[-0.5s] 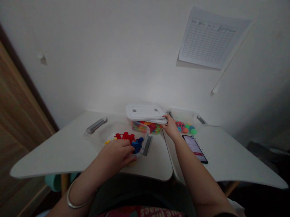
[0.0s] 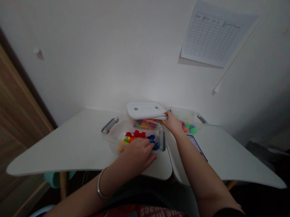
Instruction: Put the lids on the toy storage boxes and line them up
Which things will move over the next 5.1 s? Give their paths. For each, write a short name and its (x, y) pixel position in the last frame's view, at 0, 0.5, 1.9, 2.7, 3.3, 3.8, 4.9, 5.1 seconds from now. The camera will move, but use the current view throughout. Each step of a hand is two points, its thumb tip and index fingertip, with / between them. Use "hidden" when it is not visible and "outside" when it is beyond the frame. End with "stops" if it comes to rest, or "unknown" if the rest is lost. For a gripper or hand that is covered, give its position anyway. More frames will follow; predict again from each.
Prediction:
clear storage box of interlocking toy blocks: (135, 140) (141, 142) (147, 141) (147, 141) (147, 142) (147, 142) (147, 151) (147, 151)
white box lid with gray handle: (146, 109) (147, 109) (146, 108) (148, 107) (148, 105) (153, 97) (153, 133) (156, 134)
left hand: (154, 156)/(153, 149) (136, 133)/(138, 127) (128, 135)/(131, 130) (129, 135)/(131, 130) (129, 135)/(130, 132) (130, 135)/(128, 121) (117, 130)/(115, 126) (119, 129)/(114, 117)
right hand: (162, 120)/(164, 114) (170, 123)/(169, 119) (163, 117)/(160, 113) (164, 113)/(162, 114) (162, 112)/(161, 112) (170, 110)/(169, 110) (181, 138)/(184, 127) (183, 136)/(181, 129)

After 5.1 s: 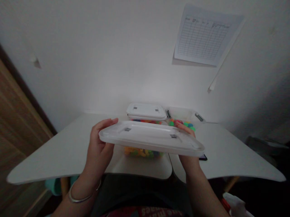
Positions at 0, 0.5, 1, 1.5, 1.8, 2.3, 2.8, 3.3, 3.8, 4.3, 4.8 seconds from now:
clear storage box of interlocking toy blocks: (143, 153) (143, 153) (143, 153) (143, 153) (145, 155) (145, 155) (145, 158) (145, 162) (146, 162) (137, 157) (108, 149)
white box lid with gray handle: (150, 135) (152, 123) (148, 127) (146, 131) (146, 132) (147, 132) (147, 134) (147, 137) (147, 137) (139, 134) (115, 128)
left hand: (117, 132)/(111, 121) (126, 136)/(118, 118) (127, 136)/(121, 123) (126, 136)/(122, 127) (125, 134)/(122, 129) (122, 130)/(122, 124) (122, 132)/(120, 122) (125, 135)/(124, 121) (132, 136)/(132, 124) (133, 137)/(134, 129) (140, 139)/(141, 131)
right hand: (180, 135)/(178, 128) (176, 132)/(180, 123) (171, 135)/(172, 128) (170, 135)/(170, 131) (170, 137)/(171, 133) (170, 133)/(170, 126) (169, 133)/(168, 124) (167, 136)/(164, 125) (158, 138)/(159, 126) (170, 132)/(163, 126) (144, 140)/(142, 126)

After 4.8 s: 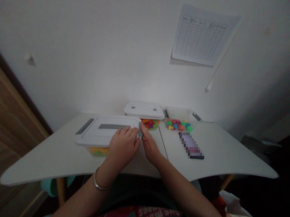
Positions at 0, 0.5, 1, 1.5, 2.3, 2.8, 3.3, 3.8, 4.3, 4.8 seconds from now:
clear storage box of interlocking toy blocks: (105, 148) (86, 140) (98, 123) (102, 119) stops
clear storage box of colored balls: (179, 121) (179, 121) (179, 121) (180, 120) (187, 117) (184, 143) (153, 143) (147, 141) stops
white box lid with gray handle: (112, 128) (90, 121) (102, 109) (105, 106) stops
left hand: (138, 138)/(139, 130) (121, 127)/(119, 122) (121, 117)/(121, 114) (126, 117)/(124, 109) (124, 120)/(124, 107) (123, 121)/(122, 107) (122, 120)/(124, 109) (123, 117)/(125, 108) (128, 117)/(132, 114) (120, 118)/(121, 116)
right hand: (142, 139)/(140, 125) (151, 138)/(150, 128) (163, 135)/(163, 127) (171, 126)/(173, 119) (177, 118)/(176, 116) (166, 144)/(161, 145) (138, 149)/(133, 146) (131, 149)/(128, 141) (167, 137)/(163, 137) (167, 138)/(162, 137)

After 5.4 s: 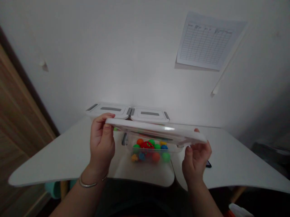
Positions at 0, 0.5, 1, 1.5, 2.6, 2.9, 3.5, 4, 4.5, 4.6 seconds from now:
clear storage box of colored balls: (150, 150) (150, 150) (150, 150) (151, 160) (150, 164) (149, 165) (149, 165) (150, 164) (159, 159) (160, 159)
white box lid with gray handle: (155, 130) (155, 127) (153, 130) (153, 137) (151, 139) (151, 140) (151, 140) (152, 140) (161, 137) (163, 138)
left hand: (110, 122)/(112, 118) (132, 130)/(119, 111) (133, 134)/(130, 125) (130, 136)/(128, 133) (127, 138)/(128, 125) (129, 135)/(131, 126) (135, 134)/(137, 129) (128, 134)/(127, 127) unknown
right hand: (186, 147)/(197, 136) (187, 136)/(186, 133) (175, 135)/(176, 127) (178, 142)/(175, 135) (173, 143)/(174, 131) (173, 143)/(174, 132) (171, 142)/(172, 131) (175, 143)/(172, 135) (149, 157)/(142, 149) (152, 155)/(144, 150)

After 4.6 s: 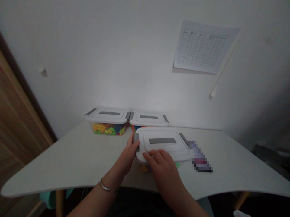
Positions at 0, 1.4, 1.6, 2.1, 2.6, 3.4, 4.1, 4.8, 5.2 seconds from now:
clear storage box of colored balls: (159, 165) (185, 131) (183, 131) stops
white box lid with gray handle: (162, 142) (190, 120) (188, 120) (185, 119) stops
black smartphone with lit screen: (200, 157) (200, 157) (200, 157) (200, 157) (200, 157) (194, 153) (192, 152) (189, 153) (189, 153)
left hand: (139, 140)/(136, 131) (135, 151)/(138, 140) (135, 150)/(138, 139) (135, 150)/(138, 140) (136, 150)/(137, 140) (135, 151)/(137, 142) stops
right hand: (151, 160)/(144, 155) (186, 126)/(183, 126) (182, 127)/(180, 126) (181, 128)/(177, 126) (186, 148)/(188, 140) (196, 165)/(203, 162) (194, 165)/(199, 162) (191, 165)/(195, 162) (191, 166)/(195, 163)

